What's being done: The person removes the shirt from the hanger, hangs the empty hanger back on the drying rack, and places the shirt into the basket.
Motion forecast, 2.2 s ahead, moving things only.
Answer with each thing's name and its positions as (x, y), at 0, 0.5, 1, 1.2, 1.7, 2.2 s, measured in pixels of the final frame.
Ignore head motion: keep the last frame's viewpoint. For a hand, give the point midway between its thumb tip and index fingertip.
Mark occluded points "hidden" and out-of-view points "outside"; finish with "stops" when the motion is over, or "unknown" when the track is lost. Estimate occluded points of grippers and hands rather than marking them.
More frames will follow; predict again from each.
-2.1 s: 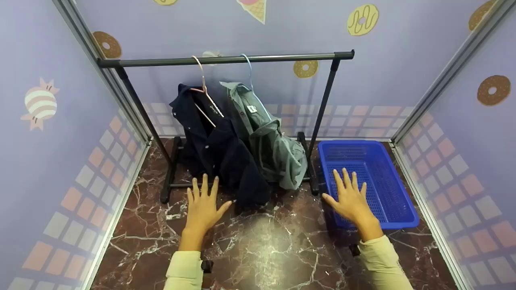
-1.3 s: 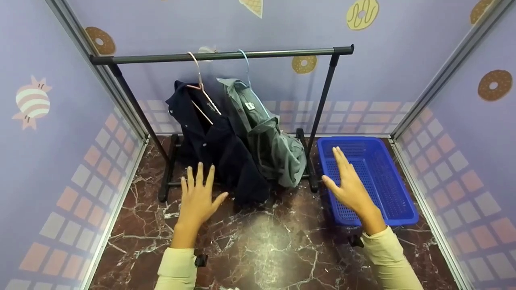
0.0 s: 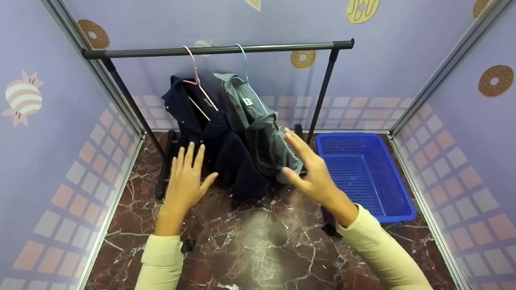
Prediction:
left hand: (207, 156) (197, 143) (191, 135) (190, 135) (189, 136) (187, 128)
right hand: (282, 148) (247, 130) (228, 115) (224, 112) (223, 114) (230, 112)

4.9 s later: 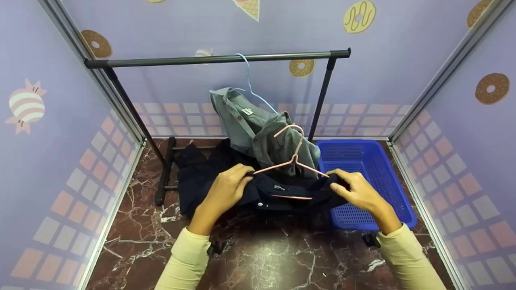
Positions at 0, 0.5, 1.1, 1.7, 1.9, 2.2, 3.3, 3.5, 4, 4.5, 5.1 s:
pink hanger: (293, 172) (295, 174) (295, 174) (293, 173) (292, 172) (291, 171) (284, 174) (283, 174) (276, 171) (268, 168) (258, 162)
left hand: (251, 171) (251, 172) (251, 172) (258, 167) (262, 165) (267, 163) (277, 164) (276, 164) (270, 162) (261, 158) (252, 152)
right hand: (325, 178) (324, 178) (323, 179) (321, 179) (320, 179) (319, 179) (308, 177) (308, 177) (314, 177) (319, 175) (327, 173)

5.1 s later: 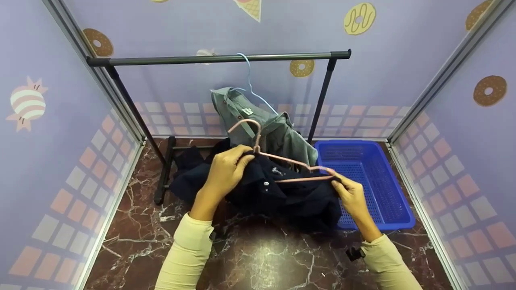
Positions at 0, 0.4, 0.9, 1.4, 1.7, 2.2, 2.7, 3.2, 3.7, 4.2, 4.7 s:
navy blue shirt: (258, 190) (258, 193) (257, 194) (258, 196) (258, 196) (258, 196) (255, 194) (253, 189) (251, 192) (246, 194) (244, 197)
pink hanger: (258, 162) (263, 164) (269, 166) (275, 167) (277, 166) (278, 166) (293, 159) (324, 150) (330, 141) (315, 140) (307, 138)
left hand: (252, 151) (256, 152) (262, 155) (268, 156) (270, 155) (270, 154) (263, 151) (245, 140) (253, 147) (290, 175) (298, 199)
right hand: (326, 173) (310, 184) (320, 175) (309, 173) (305, 180) (309, 180) (323, 175) (352, 172) (352, 167) (338, 165) (329, 164)

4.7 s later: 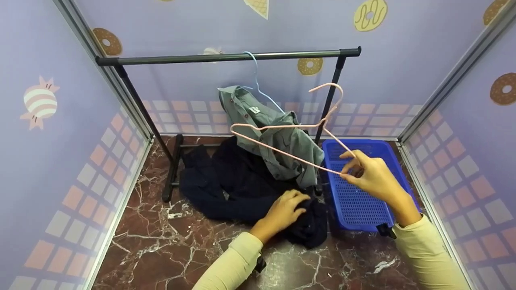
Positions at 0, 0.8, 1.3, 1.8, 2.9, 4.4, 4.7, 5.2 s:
pink hanger: (314, 138) (302, 138) (297, 136) (292, 137) (286, 136) (236, 97) (217, 93) (211, 100)
left hand: (305, 199) (284, 191) (245, 155) (210, 117) (174, 55) (170, 56) stops
right hand: (337, 164) (326, 165) (322, 163) (318, 164) (310, 163) (272, 122) (257, 117) (247, 122)

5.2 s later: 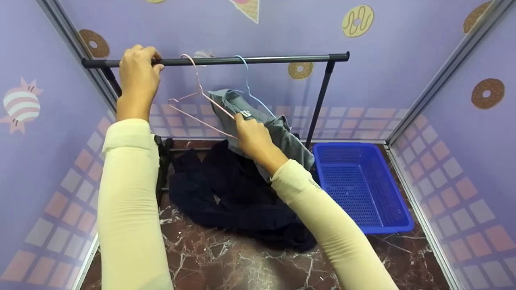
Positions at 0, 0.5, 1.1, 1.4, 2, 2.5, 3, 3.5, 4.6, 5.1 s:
pink hanger: (202, 103) (192, 107) stops
left hand: (159, 58) (159, 58) (162, 60) (165, 61) (188, 79) (220, 111) (245, 144) (254, 169) (217, 171) (195, 167)
right hand: (238, 126) (225, 134) (237, 143) (256, 163) (276, 180) (283, 194) (278, 205) (282, 206) stops

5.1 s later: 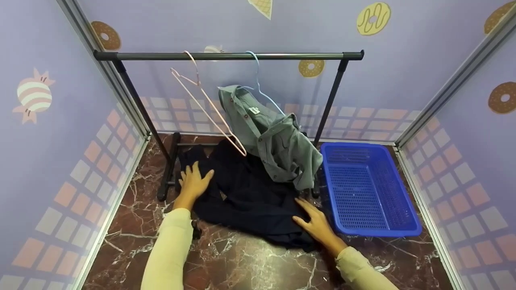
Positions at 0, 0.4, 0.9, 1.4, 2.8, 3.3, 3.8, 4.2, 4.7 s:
navy blue shirt: (248, 198) (248, 198) (254, 199) (263, 203) (271, 206) (274, 202) (284, 196) (294, 192) (310, 189)
left hand: (202, 162) (204, 162) (220, 157) (245, 165) (265, 184) (269, 182) (280, 171) (291, 167) (308, 163)
right hand: (291, 205) (292, 205) (292, 204) (292, 204) (284, 188) (285, 182) (298, 172) (309, 167) (330, 162)

